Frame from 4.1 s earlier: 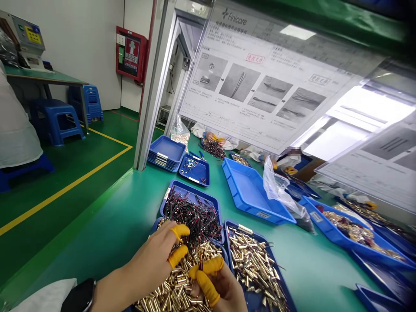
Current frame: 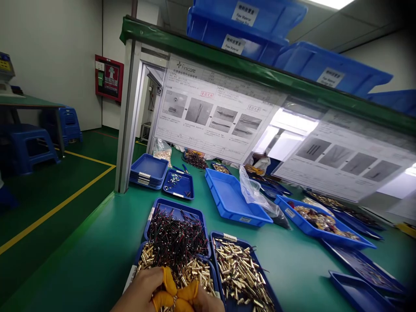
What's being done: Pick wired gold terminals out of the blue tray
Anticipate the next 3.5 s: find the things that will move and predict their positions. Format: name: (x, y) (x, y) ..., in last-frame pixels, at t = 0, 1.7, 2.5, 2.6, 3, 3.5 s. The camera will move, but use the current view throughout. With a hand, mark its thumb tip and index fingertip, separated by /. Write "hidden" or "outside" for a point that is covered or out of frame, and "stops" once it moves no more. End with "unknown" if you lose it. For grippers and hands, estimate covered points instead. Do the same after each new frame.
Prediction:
left hand: (172, 298)/(175, 303) outside (150, 275)/(168, 273) (150, 276)/(166, 282) outside/(168, 309) (97, 259)/(111, 255)

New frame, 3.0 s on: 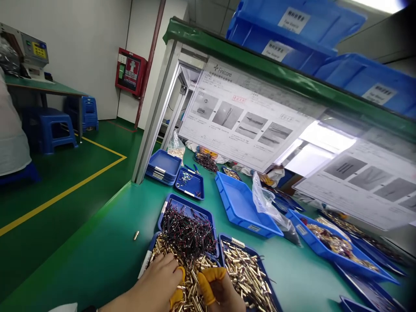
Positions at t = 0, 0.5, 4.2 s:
left hand: (164, 295)/(179, 295) (118, 239)/(130, 237) (188, 285)/(194, 288)

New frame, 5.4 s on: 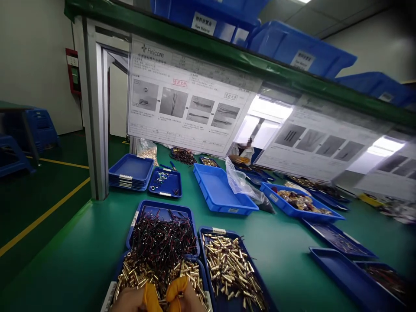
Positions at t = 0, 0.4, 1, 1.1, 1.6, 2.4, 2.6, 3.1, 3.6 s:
black and red wire with gold terminal: hidden hidden hidden hidden hidden outside (165, 309) (173, 297) (165, 296)

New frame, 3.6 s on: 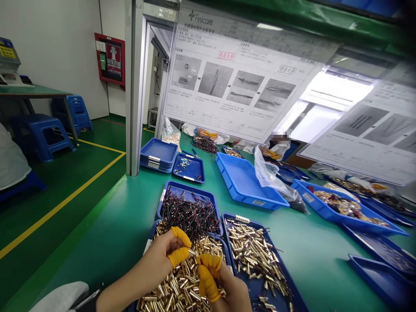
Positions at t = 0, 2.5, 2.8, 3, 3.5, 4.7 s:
left hand: (193, 253)/(190, 250) (198, 291)/(200, 287) (194, 300)/(197, 288) (181, 290)/(198, 286) (186, 256)/(191, 257) (187, 256)/(182, 258)

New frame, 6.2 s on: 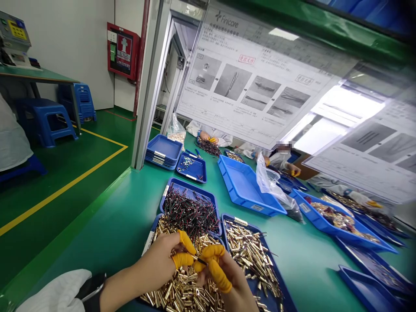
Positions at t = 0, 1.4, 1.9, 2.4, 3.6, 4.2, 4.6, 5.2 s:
black and red wire with gold terminal: hidden hidden (196, 253) (202, 254) (192, 259) (197, 265) (198, 255) (191, 255)
left hand: (190, 258)/(194, 261) (169, 244)/(187, 233) (186, 252)/(192, 255) (179, 235)/(180, 238) (186, 251)/(189, 257) (176, 262)/(184, 275) (162, 262)/(182, 265) (182, 248)/(190, 248)
right hand: (208, 261)/(200, 260) (198, 250)/(191, 240) unknown

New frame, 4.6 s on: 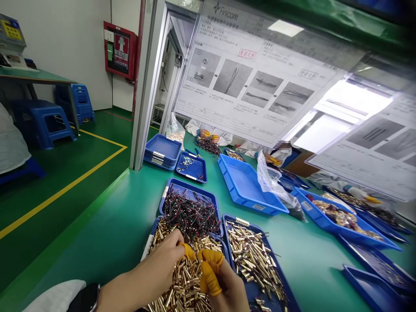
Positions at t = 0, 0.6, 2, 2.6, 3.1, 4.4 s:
black and red wire with gold terminal: (199, 259) (192, 260) (203, 263) (198, 267) (204, 269) (195, 259)
left hand: (162, 267)/(183, 271) (183, 253)/(191, 253) (189, 256)/(195, 255) (184, 264)/(194, 267) (187, 271)/(196, 272) (185, 260)/(195, 258)
right hand: (202, 264)/(196, 263) (192, 267)/(187, 274) (199, 265)/(198, 263) (200, 267)/(202, 282) (216, 263)/(216, 258) (203, 267)/(193, 266)

